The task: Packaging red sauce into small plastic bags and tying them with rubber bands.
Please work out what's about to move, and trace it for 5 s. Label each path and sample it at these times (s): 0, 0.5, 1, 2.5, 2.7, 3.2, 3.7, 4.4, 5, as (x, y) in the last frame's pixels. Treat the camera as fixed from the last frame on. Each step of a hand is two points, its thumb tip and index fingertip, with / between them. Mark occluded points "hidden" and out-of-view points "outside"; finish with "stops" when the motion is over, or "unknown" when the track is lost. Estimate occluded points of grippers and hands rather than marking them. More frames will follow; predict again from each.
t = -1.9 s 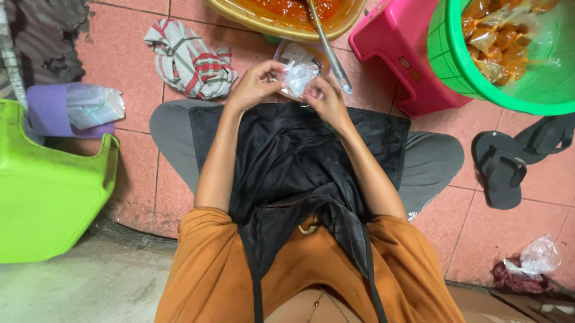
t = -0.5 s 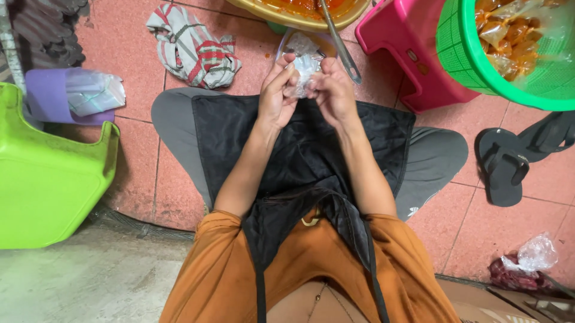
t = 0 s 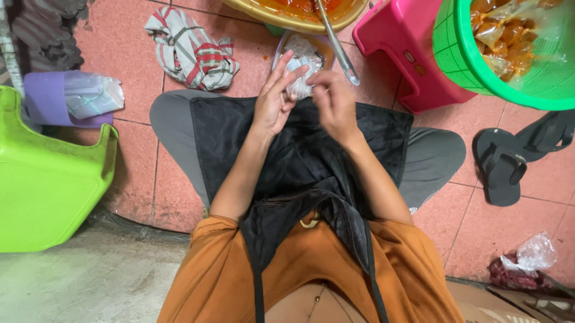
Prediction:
metal ladle: (331, 31) (331, 31) (331, 31) outside outside (351, 17) outside (329, 14) (329, 14)
small clear plastic bag: (299, 85) (297, 87) (273, 78) outside outside outside outside (302, 37) (292, 52)
left hand: (288, 74)/(289, 52) (296, 81)/(298, 52) (256, 69)/(253, 43) outside outside outside outside (275, 42)/(280, 19) (287, 53)/(277, 36)
right hand: (316, 87)/(314, 81) (286, 112)/(296, 98) (367, 63)/(373, 54) outside outside (365, 44)/(355, 38) outside (321, 28)/(309, 29) (311, 46)/(314, 35)

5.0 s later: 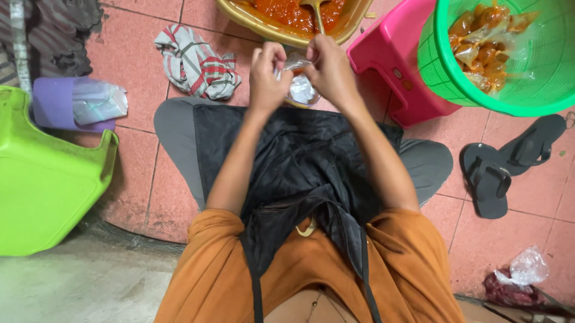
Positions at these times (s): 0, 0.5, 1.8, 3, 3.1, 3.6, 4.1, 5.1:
small clear plastic bag: (295, 66) (306, 63) (325, 109) (329, 77) (328, 75) (331, 90) (440, 56) hidden
left hand: (290, 68)/(282, 53) (316, 69)/(321, 60) (325, 114)/(321, 113) (321, 74)/(326, 63) (327, 76)/(328, 68) (329, 73)/(336, 73) (337, 93)/(339, 70) (295, 87)/(300, 74)
right hand: (312, 62)/(316, 52) (333, 43)/(332, 24) (343, 116)/(342, 125) (331, 77)/(340, 65) (336, 75)/(344, 63) (346, 82)/(356, 72) (502, 53)/(506, 36) (304, 87)/(297, 79)

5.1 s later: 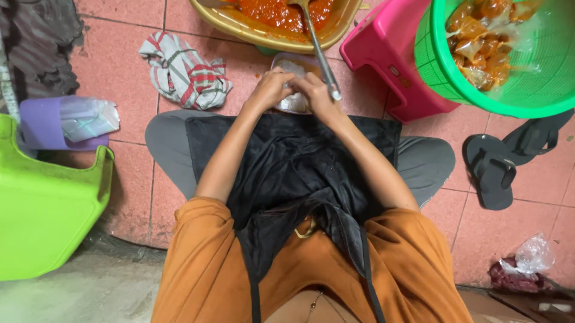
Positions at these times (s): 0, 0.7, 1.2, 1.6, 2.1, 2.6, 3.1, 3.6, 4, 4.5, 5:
metal ladle: (316, 45) (316, 45) (316, 45) (316, 45) (316, 45) (316, 45) (316, 45) (316, 45) (316, 45) (349, 23) (365, 10)
small clear plastic bag: (292, 97) (309, 121) (304, 115) (298, 107) (294, 99) (299, 98) (300, 97) (298, 99) (271, 85) (246, 17) (255, 7)
left hand: (291, 90)/(295, 76) (303, 90)/(288, 97) (301, 114)/(292, 117) (288, 94)/(286, 90) (279, 91)/(278, 82) (285, 89)/(286, 77) (288, 92)/(291, 66) (291, 94)/(294, 69) (253, 71)/(252, 46) (229, 18)/outside (224, 4)/outside
right hand: (300, 91)/(292, 82) (318, 108)/(317, 101) (314, 109)/(321, 107) (307, 96)/(314, 92) (306, 114)/(310, 102) (315, 89)/(323, 80) (315, 90)/(319, 85) (285, 139)/(290, 105) (389, 33)/(395, 19) (350, 22)/(348, 15) (392, 8)/(382, 8)

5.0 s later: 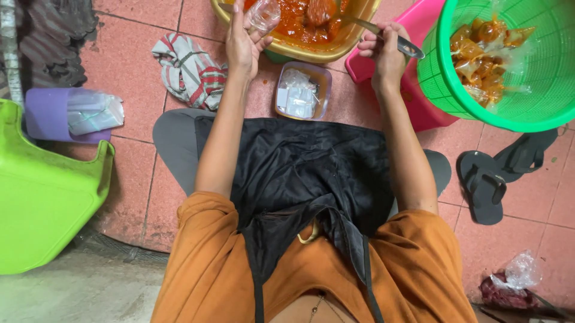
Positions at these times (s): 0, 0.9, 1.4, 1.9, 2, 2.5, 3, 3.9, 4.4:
metal ladle: (367, 25) (365, 17) (350, 18) (368, 9) (366, 12) outside outside (364, 4) outside
small clear plastic bag: (264, 15) (260, 15) (257, 12) (267, 13) (267, 13) (284, 8) (287, 3) outside outside
left hand: (236, 10)/outside (226, 10)/outside (222, 10)/outside (231, 10)/outside (231, 11)/outside (241, 14)/outside (242, 10)/outside (248, 1)/outside (248, 1)/outside
right hand: (391, 26)/(382, 25) (389, 16)/(377, 16) (366, 12)/(356, 11) (397, 8)/(386, 9) (394, 11)/(382, 12) outside (392, 4)/(378, 4) (382, 18)/(370, 13) outside

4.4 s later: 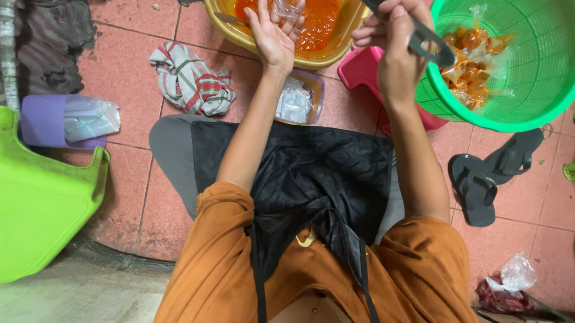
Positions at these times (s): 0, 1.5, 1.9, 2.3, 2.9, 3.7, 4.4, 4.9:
metal ladle: (377, 7) (339, 56) stops
small clear plastic bag: (288, 9) (299, 94) (299, 116) (296, 85) (299, 84) (308, 100) (322, 106) (326, 88)
left hand: (244, 11)/outside (287, 95)/(293, 85) (289, 114)/(297, 106) (287, 93)/(283, 87) (312, 97)/(319, 76) (310, 99)/(308, 107) (324, 120)/(325, 112) (307, 93)/(313, 82)
right hand: (402, 8)/(386, 8) (303, 86)/(308, 76) (298, 100)/(302, 92) (311, 87)/(317, 72) (289, 71)/(302, 63) (331, 105)/(333, 97) (332, 115)/(335, 112) (313, 104)/(321, 90)

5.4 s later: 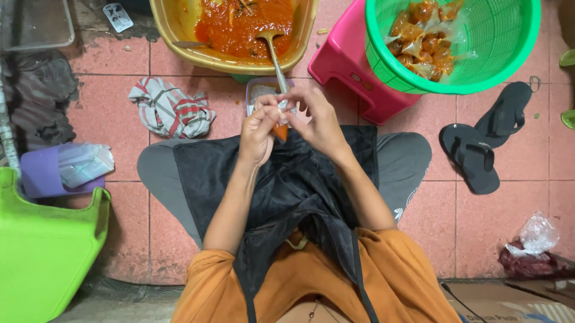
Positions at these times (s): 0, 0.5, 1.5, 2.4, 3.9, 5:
metal ladle: (279, 72) (279, 72) (279, 72) (279, 72) (279, 72) (309, 42)
small clear plastic bag: (281, 124) (306, 138) hidden hidden hidden hidden
small clear plastic bag: hidden hidden (265, 115) (279, 145) (261, 130) (231, 66)
left hand: (279, 116)/(283, 118) (300, 122)/(306, 127) (259, 123)/(259, 106) (257, 129)/(257, 125) (249, 122)/(246, 103) (209, 66)/(206, 47)
right hand: (285, 115)/(285, 97) (312, 107)/(312, 96) (270, 109)/(273, 109) (281, 134)/(279, 129) (284, 124)/(283, 115) (314, 37)/(310, 36)

